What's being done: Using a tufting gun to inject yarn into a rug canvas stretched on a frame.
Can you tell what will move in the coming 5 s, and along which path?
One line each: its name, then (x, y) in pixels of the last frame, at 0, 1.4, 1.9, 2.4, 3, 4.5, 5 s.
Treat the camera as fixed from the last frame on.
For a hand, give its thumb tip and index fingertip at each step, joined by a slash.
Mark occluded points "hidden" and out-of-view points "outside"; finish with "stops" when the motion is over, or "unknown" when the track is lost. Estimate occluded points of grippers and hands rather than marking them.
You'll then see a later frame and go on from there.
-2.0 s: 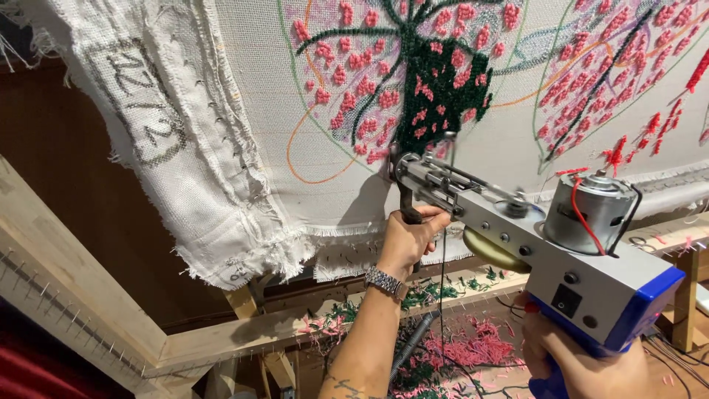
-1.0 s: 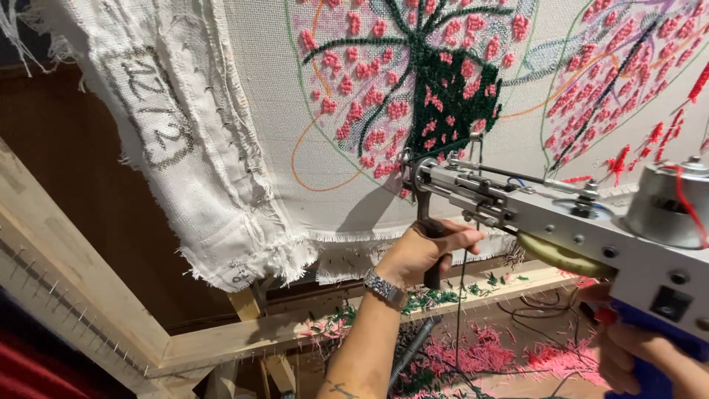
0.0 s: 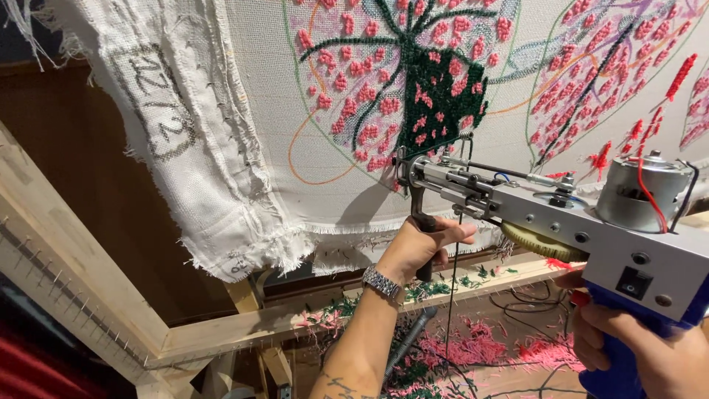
silver and blue tufting gun: (576, 229) (550, 223) (595, 230) (575, 242) (542, 232) (513, 239) (520, 233)
left hand: (467, 229)/(470, 232) (450, 206)/(455, 205) (481, 216)/(471, 220) (475, 243)/(475, 243) (461, 224)/(460, 229) (417, 203)/(408, 223) (421, 193)/(410, 215)
right hand: (589, 312)/(577, 286) (543, 301)/(536, 283) (595, 318)/(579, 290) (580, 323)/(566, 303) (542, 302)/(533, 291) (497, 302)/(497, 293) (502, 301)/(500, 288)

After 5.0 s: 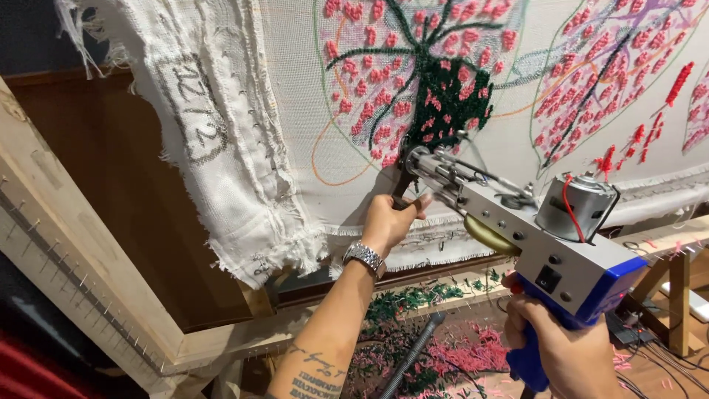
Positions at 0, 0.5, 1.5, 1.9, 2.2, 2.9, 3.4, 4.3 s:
silver and blue tufting gun: (532, 236) (554, 239) (584, 251) (567, 243) (535, 237) (529, 232) (530, 227) (615, 246)
left hand: (431, 198)/(420, 220) (447, 205)/(447, 208) (491, 253)/(489, 255) (479, 249)/(476, 249) (459, 221)/(461, 226) (446, 207)/(444, 214) (442, 204)/(443, 206) (495, 226)/(500, 228)
right hand: (518, 302)/(515, 290) (554, 309)/(550, 285) (592, 324)/(583, 297) (569, 312)/(565, 290) (535, 302)/(535, 294) (522, 295)/(517, 290) (519, 296)/(515, 287) (631, 329)/(621, 298)

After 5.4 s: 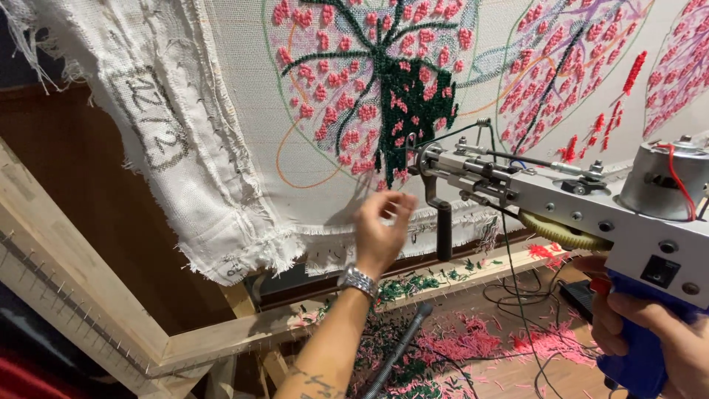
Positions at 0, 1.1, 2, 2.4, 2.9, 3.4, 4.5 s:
silver and blue tufting gun: (598, 218) (573, 234) (541, 232) (521, 231) (489, 246) (480, 250) (478, 250)
left hand: (413, 201)/(409, 206) (476, 238)/(473, 242) (454, 221)/(455, 220) (441, 221)/(439, 221) (384, 208)/(358, 215) (380, 208)/(358, 217) (376, 199)/(353, 208)
right hand: (616, 300)/(592, 273) (596, 311)/(583, 287) (550, 297)/(543, 276) (529, 297)/(522, 276) (474, 308)/(469, 294) (462, 312)/(464, 296) (460, 311)/(457, 295)

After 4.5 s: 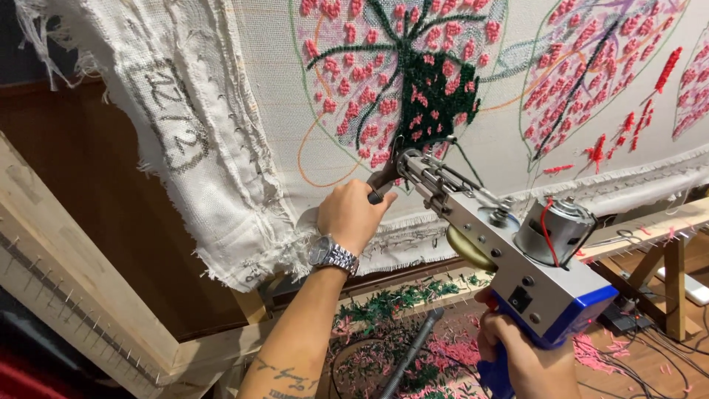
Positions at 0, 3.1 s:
silver and blue tufting gun: (506, 254) (667, 252)
left hand: (396, 199)/(371, 208) (535, 256)/(529, 270)
right hand: (489, 317)/(484, 301) outside

